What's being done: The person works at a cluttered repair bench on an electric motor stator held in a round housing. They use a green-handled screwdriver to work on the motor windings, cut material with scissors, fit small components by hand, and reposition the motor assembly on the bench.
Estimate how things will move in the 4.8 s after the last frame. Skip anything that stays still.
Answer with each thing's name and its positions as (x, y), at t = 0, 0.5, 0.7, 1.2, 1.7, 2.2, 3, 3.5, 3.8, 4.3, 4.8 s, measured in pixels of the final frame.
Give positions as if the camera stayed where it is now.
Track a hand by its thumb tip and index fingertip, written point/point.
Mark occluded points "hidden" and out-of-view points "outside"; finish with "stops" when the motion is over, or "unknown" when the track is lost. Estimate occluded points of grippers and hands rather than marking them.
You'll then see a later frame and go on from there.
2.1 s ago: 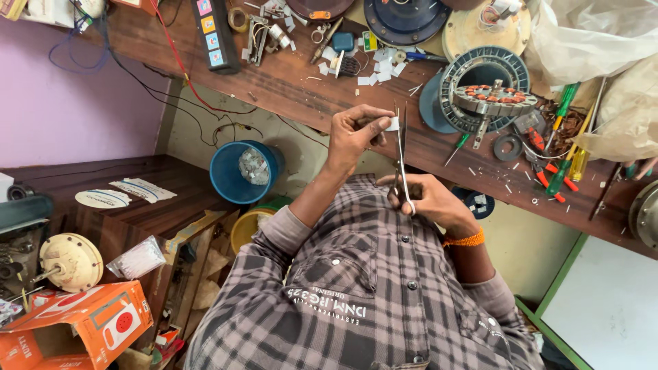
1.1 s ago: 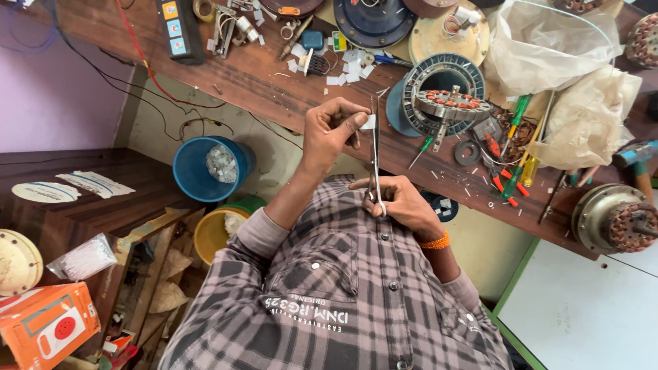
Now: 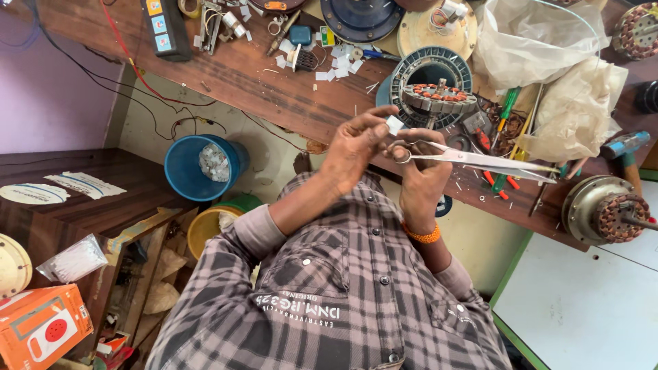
metal scissors: (458, 157) (486, 156) (489, 145) (414, 173) (403, 181) (418, 180) (414, 177) (427, 177) (447, 155) stops
small white insulation paper piece: (394, 124) (406, 160) (409, 154) (390, 132) (386, 132) (392, 138) (392, 137) (371, 129) (376, 160) (409, 170) (405, 162)
left hand: (381, 129)/(384, 127) (403, 171)/(418, 153) (409, 158)/(418, 141) (387, 125)/(388, 121) (383, 124)/(382, 126) (387, 131)/(390, 129) (390, 129)/(391, 128) (369, 116)/(372, 109) (379, 150)/(374, 148) (400, 166)/(401, 160) (403, 156)/(396, 159)
right hand: (396, 146)/(409, 134) (411, 165)/(431, 157) (412, 167)/(424, 151) (373, 221)/(361, 185) (367, 225)/(358, 190) (376, 226)/(362, 193) (371, 221)/(366, 200) (413, 191)/(427, 184) (433, 170)/(435, 157) (411, 167)/(414, 163) (407, 166)/(410, 161)

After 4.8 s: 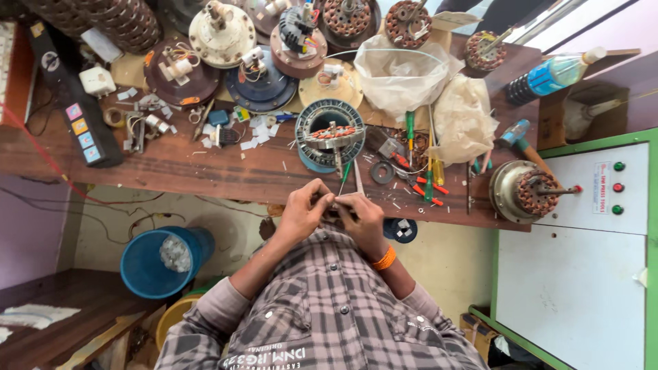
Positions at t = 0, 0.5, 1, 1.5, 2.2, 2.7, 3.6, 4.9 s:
small white insulation paper piece: (335, 199) (360, 186) (392, 176) (342, 142) (344, 161) (333, 162) (345, 144) hidden
copper-wound stator with shaft: (335, 137) (335, 137) (337, 130) (332, 126) (331, 139) (327, 139) (337, 138) (358, 134)
left hand: (332, 195)/(328, 199) (326, 177)/(323, 155) (336, 142)/(345, 103) (336, 136)/(336, 106) (332, 155)/(343, 126) (330, 148)/(326, 137) (338, 151)/(328, 141) (352, 145)/(346, 136)
right hand: (338, 203)/(339, 198) (361, 190)/(360, 179) (392, 173)/(393, 165) (347, 140)/(348, 137) (346, 156)/(348, 156) (336, 160)/(340, 161) (352, 143)/(349, 140) (364, 144)/(357, 138)

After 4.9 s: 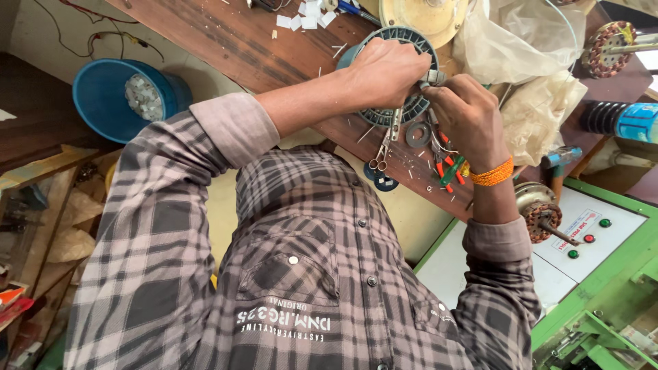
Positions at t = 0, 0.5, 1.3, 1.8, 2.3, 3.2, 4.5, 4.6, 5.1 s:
copper-wound stator with shaft: (424, 78) (415, 74) (409, 73) (395, 90) (390, 97) (398, 102) (394, 119) (396, 120) (390, 115)
left hand: (408, 88)/(409, 72) (393, 79)/(399, 68) (395, 82)/(400, 64) (375, 106)/(408, 79) (376, 99)/(394, 80) (394, 112)/(398, 91) (382, 135)/(391, 108) (381, 133)/(399, 109) (370, 130)/(399, 117)
right hand: (430, 100)/(428, 90) (424, 111)/(423, 84) (413, 103)/(415, 84) (394, 106)/(417, 84) (420, 107)/(408, 92) (400, 112)/(419, 93) (412, 141)/(430, 124) (419, 147)/(429, 135) (384, 163)/(377, 156)

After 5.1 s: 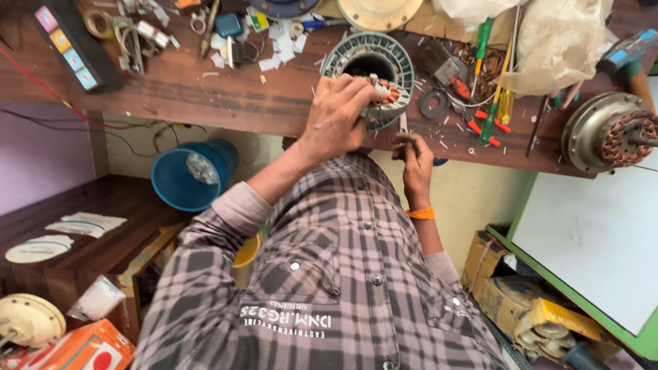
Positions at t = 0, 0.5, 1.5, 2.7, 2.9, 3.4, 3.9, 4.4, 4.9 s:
copper-wound stator with shaft: (376, 98) (372, 89) (376, 78) (373, 82) (378, 82) (379, 79) (377, 87) (375, 89) (372, 93)
green-handled screwdriver: hidden hidden (453, 93) (423, 85) (424, 105) (422, 99) (454, 125) (491, 111) (562, 43)
left hand: (366, 119)/(384, 96) (363, 104)/(374, 81) (380, 93)/(383, 64) (382, 96)/(380, 68) (384, 95)/(382, 69) (380, 94)/(388, 53) (366, 106)/(381, 79) (354, 108)/(374, 82) (351, 116)/(371, 83)
right hand: (407, 141)/(398, 137) (380, 99)/(389, 85) (448, 92)/(505, 62) (421, 85)/(461, 51) (417, 99)/(454, 81) (411, 100)/(442, 81) (458, 126)/(460, 112) (498, 110)/(495, 102) (577, 36)/(576, 17)

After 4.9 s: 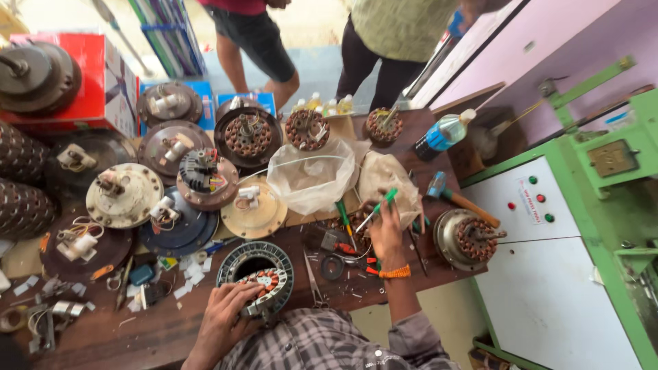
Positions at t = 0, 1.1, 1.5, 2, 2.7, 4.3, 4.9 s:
green-handled screwdriver: (379, 207) (335, 231) (315, 242) (316, 265) (389, 199) (420, 155) (343, 250)

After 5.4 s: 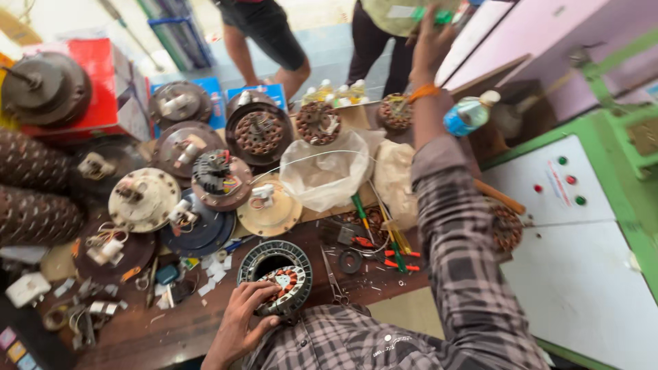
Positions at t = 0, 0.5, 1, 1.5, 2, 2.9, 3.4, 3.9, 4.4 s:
copper-wound stator with shaft: (280, 288) (282, 299) (278, 285) (275, 288) (275, 288) (275, 288) (285, 290) (294, 287) (293, 282)
green-handled screwdriver: (427, 14) outside (522, 132) (385, 290) (459, 311) (407, 275) (409, 286) (381, 277) (367, 266)
left hand: (276, 315)/(275, 289) (255, 306)/(265, 299) (272, 312)/(269, 285) (276, 329)/(276, 320) (227, 337)/(228, 330) (257, 326)/(257, 317) (284, 316)/(279, 291) (295, 313)/(290, 289) (289, 311)/(287, 288)
right hand: outside outside (544, 134)/(513, 140) (397, 278)/(389, 279) (467, 307)/(456, 301) (411, 271)/(404, 264) (408, 285)/(411, 277) (385, 282)/(386, 260) (372, 263)/(364, 259)

